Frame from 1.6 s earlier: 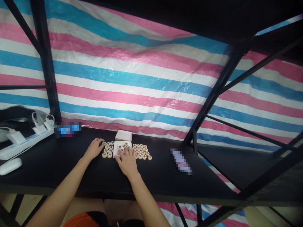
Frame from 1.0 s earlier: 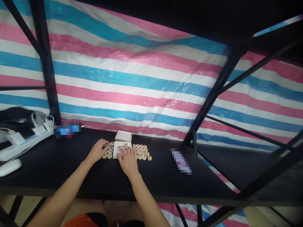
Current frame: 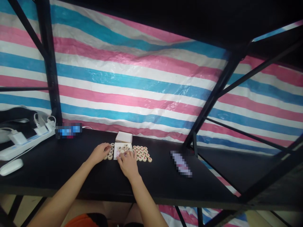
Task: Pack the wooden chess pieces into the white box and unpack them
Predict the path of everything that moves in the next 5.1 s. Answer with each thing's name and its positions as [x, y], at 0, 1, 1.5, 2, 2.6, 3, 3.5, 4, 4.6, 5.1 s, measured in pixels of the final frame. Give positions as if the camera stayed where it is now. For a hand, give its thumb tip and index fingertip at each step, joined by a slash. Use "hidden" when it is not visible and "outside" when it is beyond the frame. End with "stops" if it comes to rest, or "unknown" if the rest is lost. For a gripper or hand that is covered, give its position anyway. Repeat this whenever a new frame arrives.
round wooden chess piece: hidden hidden [116, 153] [115, 153] [117, 152] [118, 150] [101, 148] stops
left hand: [109, 148]/[111, 150] [110, 148]/[111, 149] [116, 153]/[119, 147] [115, 152]/[115, 155] [117, 153]/[118, 151] [117, 151]/[118, 149] [101, 150]/[101, 150] [102, 149]/[103, 149] stops
right hand: [118, 157]/[119, 154] [115, 158]/[118, 153] [117, 160]/[117, 150] [118, 160]/[118, 149] [125, 157]/[122, 154] [125, 159]/[124, 158] [125, 158]/[125, 156] [126, 156]/[130, 155] stops

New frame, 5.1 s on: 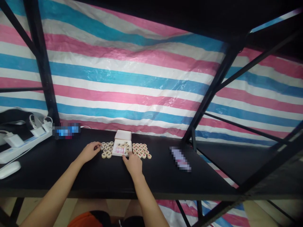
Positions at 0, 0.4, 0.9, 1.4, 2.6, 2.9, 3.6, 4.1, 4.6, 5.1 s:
round wooden chess piece: hidden hidden hidden hidden [117, 158] [119, 158] [119, 156] [119, 155] [118, 156] [96, 146]
left hand: [101, 147]/[103, 147] [105, 151]/[107, 151] [106, 150]/[107, 152] [106, 150]/[106, 152] [116, 160]/[119, 156] [115, 159]/[118, 158] [117, 159]/[120, 154] [116, 157]/[119, 154] [117, 158]/[119, 156] [97, 148]/[98, 146]
right hand: [125, 156]/[129, 154] [124, 158]/[126, 150] [125, 157]/[128, 152] [125, 157]/[127, 154] [120, 157]/[119, 163] [120, 161]/[118, 159] [121, 160]/[119, 154] [121, 158]/[118, 159] [121, 158]/[117, 154] [127, 156]/[127, 152]

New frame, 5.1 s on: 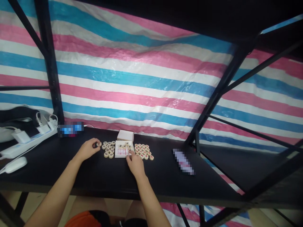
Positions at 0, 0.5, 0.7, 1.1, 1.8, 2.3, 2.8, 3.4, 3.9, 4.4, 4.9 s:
round wooden chess piece: [99, 144] [103, 150] stops
round wooden chess piece: hidden hidden hidden hidden hidden [127, 153] [124, 157] [125, 164] stops
left hand: [99, 147]/[101, 145] [101, 153]/[103, 151] [101, 153]/[103, 151] [102, 150]/[103, 148] [103, 147]/[104, 146] [122, 164]/[123, 167] [121, 160]/[123, 163] [123, 162]/[124, 163] [124, 162]/[122, 169] [124, 165]/[125, 163] [123, 166]/[124, 162]
right hand: [129, 156]/[129, 152] [127, 157]/[132, 149] [127, 157]/[130, 152] [129, 153]/[129, 147] [124, 156]/[126, 153] [125, 155]/[126, 151] [121, 170]/[118, 160] [124, 166]/[124, 165] [124, 166]/[124, 165] [127, 165]/[122, 160] [125, 165]/[123, 164]

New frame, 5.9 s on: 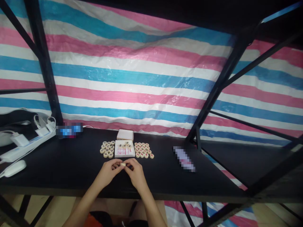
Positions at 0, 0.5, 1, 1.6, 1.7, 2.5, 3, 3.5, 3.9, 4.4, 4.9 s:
round wooden chess piece: [123, 165] [105, 161] [101, 157] stops
round wooden chess piece: hidden hidden hidden [129, 145] [128, 146] [124, 165] stops
left hand: [123, 166]/[123, 164] [105, 163]/[104, 162] [98, 160]/[99, 158] [99, 162]/[103, 158] [99, 163]/[103, 158] [121, 166]/[123, 166] [121, 166]/[124, 162] [121, 166]/[122, 165] [121, 166]/[123, 164] stops
right hand: [125, 166]/[123, 164] [126, 164]/[124, 161] [128, 155]/[125, 153] [130, 147]/[128, 147] [130, 146]/[128, 145] [125, 169]/[123, 162] [123, 167]/[121, 160] [124, 166]/[121, 165] [125, 166]/[122, 163] [123, 167]/[122, 161] [125, 166]/[122, 164]

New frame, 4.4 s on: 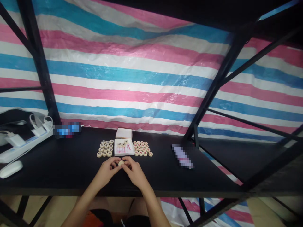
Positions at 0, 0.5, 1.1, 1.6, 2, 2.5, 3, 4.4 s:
round wooden chess piece: [121, 163] [122, 163] [120, 164] [120, 161] [96, 141] [99, 143] stops
round wooden chess piece: hidden hidden hidden hidden hidden hidden [126, 144] [123, 164]
left hand: [121, 165]/[121, 161] [122, 164]/[123, 161] [121, 166]/[121, 164] [120, 163]/[120, 160] [97, 140]/[96, 141] [97, 142]/[98, 142] [94, 138]/[94, 135] [123, 166]/[122, 166]
right hand: [122, 165]/[121, 160] [124, 165]/[121, 163] [122, 166]/[120, 164] [124, 167]/[122, 162] [124, 165]/[121, 163] [130, 144]/[126, 143] [127, 144]/[125, 144] [125, 167]/[121, 162]

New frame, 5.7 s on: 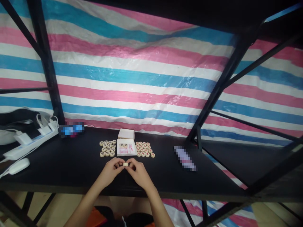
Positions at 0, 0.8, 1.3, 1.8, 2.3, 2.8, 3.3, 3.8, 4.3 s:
round wooden chess piece: [125, 164] [125, 164] [127, 166] [124, 166] [125, 166] [96, 148] [99, 146] stops
left hand: [125, 167]/[125, 165] [124, 166]/[125, 159] [126, 165]/[127, 166] [125, 169]/[126, 162] [126, 166]/[127, 164] [97, 147]/[95, 147] [96, 151]/[100, 147] [116, 165]/[120, 165] [119, 165]/[122, 165]
right hand: [127, 166]/[126, 166] [127, 167]/[125, 162] [128, 168]/[127, 167] [126, 168]/[124, 163] [127, 168]/[125, 166] [128, 167]/[126, 163] [128, 166]/[125, 165] [128, 151]/[125, 149] [127, 146]/[125, 145]

